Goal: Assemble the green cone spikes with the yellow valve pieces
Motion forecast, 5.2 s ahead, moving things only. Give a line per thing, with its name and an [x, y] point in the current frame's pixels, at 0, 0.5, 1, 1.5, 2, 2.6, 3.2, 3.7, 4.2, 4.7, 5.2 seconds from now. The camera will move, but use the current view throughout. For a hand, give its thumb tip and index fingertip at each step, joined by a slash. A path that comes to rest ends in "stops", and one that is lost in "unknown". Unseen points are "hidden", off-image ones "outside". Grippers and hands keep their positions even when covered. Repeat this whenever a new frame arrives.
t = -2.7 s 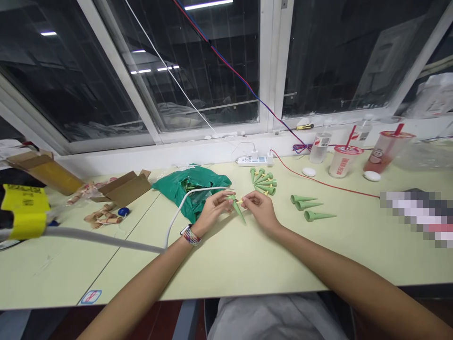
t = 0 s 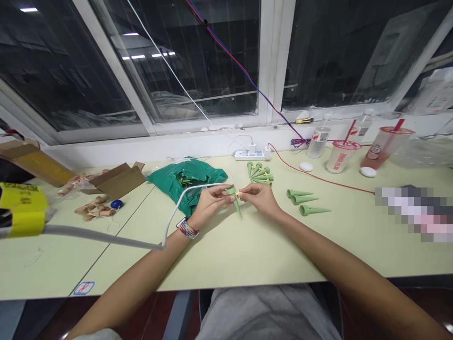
green cone spike: [236, 202] [234, 197] [234, 198] [234, 199] [222, 196] [215, 189] [230, 197] [231, 199] [228, 201] stops
yellow valve body: [237, 195] [237, 195] [237, 196] [235, 194] [225, 187] [217, 182] [232, 191] [234, 193] [232, 195] stops
small yellow valve cap: hidden hidden hidden hidden hidden [230, 198] [238, 191] [238, 193] [235, 196] stops
left hand: [237, 200]/[235, 188] [235, 197]/[234, 185] [235, 197]/[234, 186] [235, 195]/[235, 188] [222, 185]/[222, 181] [214, 183]/[213, 183] [231, 192]/[230, 185] [233, 193]/[232, 185] [235, 196]/[233, 190] stops
right hand: [238, 195]/[240, 194] [237, 193]/[241, 192] [237, 195]/[240, 194] [237, 195]/[239, 195] [232, 212]/[225, 204] [233, 209]/[229, 211] [240, 193]/[241, 192] [238, 194]/[238, 193] [238, 197]/[234, 197] [236, 192]/[238, 202] [234, 199]/[237, 195]

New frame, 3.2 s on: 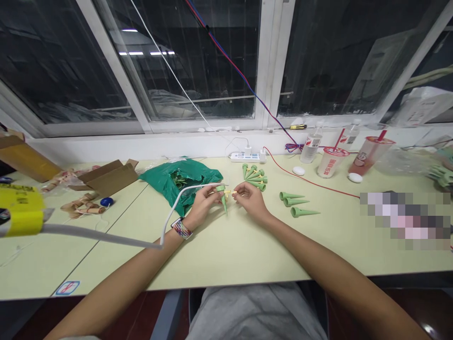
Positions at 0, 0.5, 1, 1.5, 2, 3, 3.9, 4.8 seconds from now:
left hand: [225, 193]/[225, 187] [227, 194]/[227, 187] [230, 197]/[227, 191] stops
right hand: [234, 194]/[236, 193] [232, 195]/[233, 194] [232, 198]/[228, 198] [230, 193]/[232, 203] [228, 200]/[231, 197] [231, 194]/[235, 207] [231, 196]/[234, 207] [231, 193]/[240, 202]

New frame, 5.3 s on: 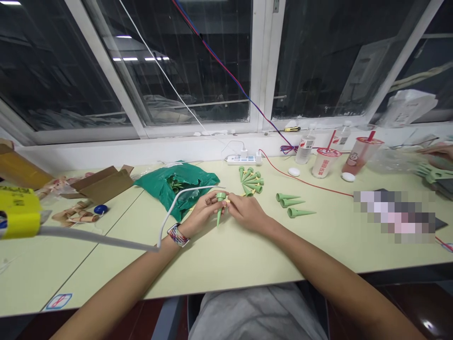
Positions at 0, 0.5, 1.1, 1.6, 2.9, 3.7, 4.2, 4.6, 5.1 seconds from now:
green cone spike: [220, 206] [219, 205] [220, 207] [221, 207] [225, 204] [226, 197] [231, 191] [235, 196] [236, 195]
yellow valve body: [224, 201] [224, 201] [224, 202] [225, 203] [228, 202] [226, 204] [231, 198] stops
left hand: [228, 204]/[230, 196] [226, 203]/[228, 193] [227, 205]/[229, 195] [228, 205]/[229, 193] [227, 203]/[226, 197] [225, 200]/[225, 202] [215, 190]/[215, 186] [213, 190]/[214, 188] [214, 192]/[215, 190]
right hand: [228, 205]/[228, 206] [227, 202]/[229, 209] [228, 203]/[230, 208] [228, 203]/[233, 209] [230, 198]/[231, 208] [231, 202]/[223, 191] [236, 198]/[235, 191] [235, 202]/[239, 197] [239, 197]/[236, 197]

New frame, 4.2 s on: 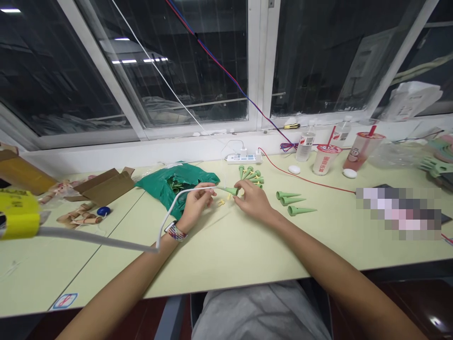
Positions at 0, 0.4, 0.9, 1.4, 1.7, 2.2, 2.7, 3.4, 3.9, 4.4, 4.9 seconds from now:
green cone spike: [285, 195] [285, 195] [285, 195] [285, 195] [285, 195] [285, 195] [282, 194] [225, 191] [196, 191] [195, 190] [211, 197]
small yellow valve cap: [231, 200] [232, 201] [231, 198] [233, 191] [233, 190] hidden hidden hidden hidden hidden hidden
left hand: [215, 190]/[215, 186] [213, 190]/[214, 188] [214, 192]/[215, 190] [216, 193]/[217, 192] [217, 193]/[218, 193] [221, 204]/[226, 199] [223, 204]/[228, 198] [224, 198]/[226, 186] [203, 184]/[196, 179] [198, 183]/[200, 175] [212, 189]/[214, 184]
right hand: [236, 197]/[235, 191] [235, 202]/[239, 196] [239, 196]/[236, 196] [240, 190]/[239, 191] [239, 190]/[239, 190] [243, 191]/[240, 188] [282, 197]/[282, 191] [226, 193]/[224, 195] [215, 202]/[211, 202] [205, 205]/[203, 205] [231, 208]/[225, 208]

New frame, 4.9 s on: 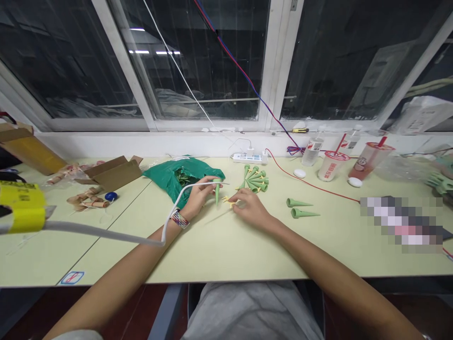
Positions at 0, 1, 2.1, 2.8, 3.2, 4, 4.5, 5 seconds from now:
green cone spike: [217, 192] [236, 204] [237, 205] [237, 207] [222, 190] [211, 183] stops
yellow valve body: [229, 202] [241, 198] [240, 198] [239, 202] [227, 188] [215, 178] stops
left hand: [218, 184]/[220, 180] [234, 201]/[237, 192] [233, 203]/[236, 193] [235, 204]/[237, 195] [223, 186]/[225, 177] [211, 177]/[212, 166] stops
right hand: [235, 205]/[229, 203] [244, 200]/[242, 195] [240, 202]/[240, 200] [240, 204]/[241, 202] [237, 199]/[233, 193] [233, 207]/[227, 206] [231, 208]/[225, 207] [228, 214]/[224, 215]

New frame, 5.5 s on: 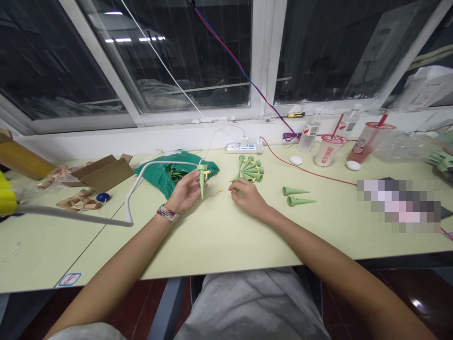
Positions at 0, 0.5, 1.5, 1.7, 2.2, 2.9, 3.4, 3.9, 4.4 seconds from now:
green cone spike: [202, 178] [197, 177] [213, 187] [215, 189] [219, 192] [218, 191] [220, 192] stops
yellow valve body: [207, 174] [202, 172] [218, 185] [221, 187] [224, 190] [223, 189] [224, 190] [225, 192] [227, 193]
left hand: [201, 172]/[205, 166] [194, 169]/[198, 161] [212, 181]/[215, 167] [215, 185]/[218, 168] [220, 188]/[223, 172] [219, 188]/[222, 170] [220, 188]/[223, 170] stops
right hand: [235, 191]/[228, 193] [232, 185]/[230, 185] [230, 185]/[229, 184] [229, 187]/[226, 187] [232, 181]/[231, 194] [233, 188]/[231, 186] [230, 188]/[231, 198] [229, 194]/[232, 199] [230, 187]/[232, 199]

